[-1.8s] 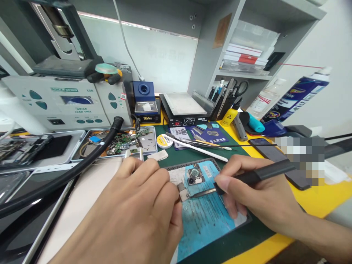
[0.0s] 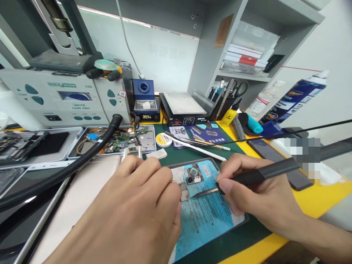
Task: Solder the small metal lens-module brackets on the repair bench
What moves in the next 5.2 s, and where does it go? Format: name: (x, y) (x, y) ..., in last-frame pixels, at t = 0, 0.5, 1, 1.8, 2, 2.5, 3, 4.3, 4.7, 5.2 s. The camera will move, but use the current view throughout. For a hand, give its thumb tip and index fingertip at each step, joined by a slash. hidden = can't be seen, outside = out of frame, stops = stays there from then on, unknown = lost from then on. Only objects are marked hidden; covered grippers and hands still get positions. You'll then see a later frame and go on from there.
black soldering iron: (259, 175) (260, 176) (258, 175) (257, 172) (256, 173) (240, 164) (242, 161) (251, 164) (235, 167) (229, 168)
left hand: (178, 194)/(170, 212) (176, 197)/(172, 215) (179, 195)/(171, 214) (180, 195)/(172, 213) (178, 193)/(170, 213) (176, 195)/(171, 209) (174, 196)/(167, 210) (140, 165)/(146, 172) (147, 179)/(157, 179) (152, 180)/(146, 197)
right hand: (209, 184)/(224, 189) (209, 184)/(222, 191) (207, 183)/(219, 189) (207, 184)/(222, 190) (206, 185)/(220, 188) (212, 167)/(223, 174) (212, 165)/(224, 172) (216, 168)/(209, 168) (193, 171)/(195, 168) (194, 173)/(192, 171)

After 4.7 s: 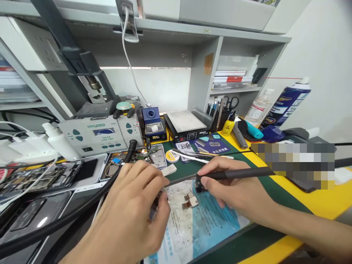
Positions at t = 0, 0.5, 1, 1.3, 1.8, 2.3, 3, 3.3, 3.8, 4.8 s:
black soldering iron: (231, 175) (215, 172) (213, 172) (211, 173) (213, 173) (212, 172) (213, 176) (215, 177) (213, 163) (218, 155)
left hand: (163, 191)/(171, 190) (168, 191)/(164, 205) (168, 191)/(164, 203) (165, 192)/(167, 199) (165, 192)/(168, 196) (164, 191)/(164, 201) (163, 195)/(164, 202) (164, 193)/(169, 196) (163, 191)/(171, 190) (165, 190)/(170, 189)
right hand: (198, 181)/(200, 179) (200, 182)/(198, 181) (200, 182)/(198, 183) (201, 183)/(198, 182) (204, 184)/(200, 183) (200, 180)/(198, 180) (202, 183)/(197, 182) (202, 185)/(200, 184) (200, 166)/(208, 172) (205, 161)/(202, 160)

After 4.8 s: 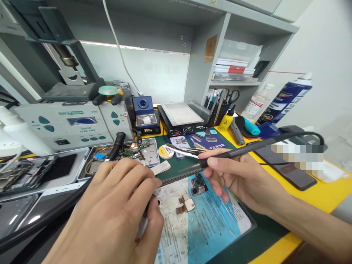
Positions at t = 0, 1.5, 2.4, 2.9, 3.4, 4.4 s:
black soldering iron: (228, 155) (238, 141) (146, 93) (145, 104) stops
left hand: (156, 194)/(162, 191) (120, 172)/(128, 174) (98, 156)/(92, 165) (84, 160)/(91, 166) (94, 161)/(103, 166) (129, 185)/(137, 171)
right hand: (206, 160)/(201, 158) (208, 144)/(216, 152) (133, 101)/(138, 97) (136, 116)/(143, 114) (209, 147)/(212, 151) (217, 157)/(221, 158)

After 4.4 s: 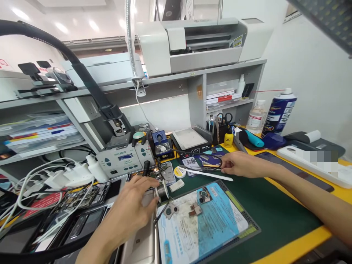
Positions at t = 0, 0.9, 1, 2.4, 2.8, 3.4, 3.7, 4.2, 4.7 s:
solder wire spool: (162, 193) (161, 192) (161, 191) (149, 178) (150, 180) (155, 172) stops
right hand: (222, 172)/(226, 172) (172, 196)/(179, 202) (172, 196)/(180, 201) (155, 192)/(165, 190) (154, 189)/(166, 188) (157, 177)/(169, 179) (161, 174)/(169, 177) (158, 174)/(166, 178) (159, 175)/(165, 179)

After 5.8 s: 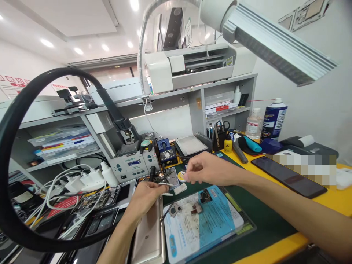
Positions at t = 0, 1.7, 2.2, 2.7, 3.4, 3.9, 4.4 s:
silver tweezers: hidden hidden hidden (242, 149) (205, 174) (204, 174) (207, 173)
right hand: (186, 178)/(190, 184) (217, 166)/(216, 164) (229, 161)/(235, 164) (226, 158)/(234, 165) (193, 182)/(198, 184) (193, 181)/(198, 184) (196, 181)/(199, 183)

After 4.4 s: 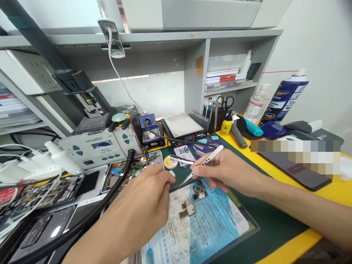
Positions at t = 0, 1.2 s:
left hand: (167, 181)/(176, 188) (161, 180)/(170, 180)

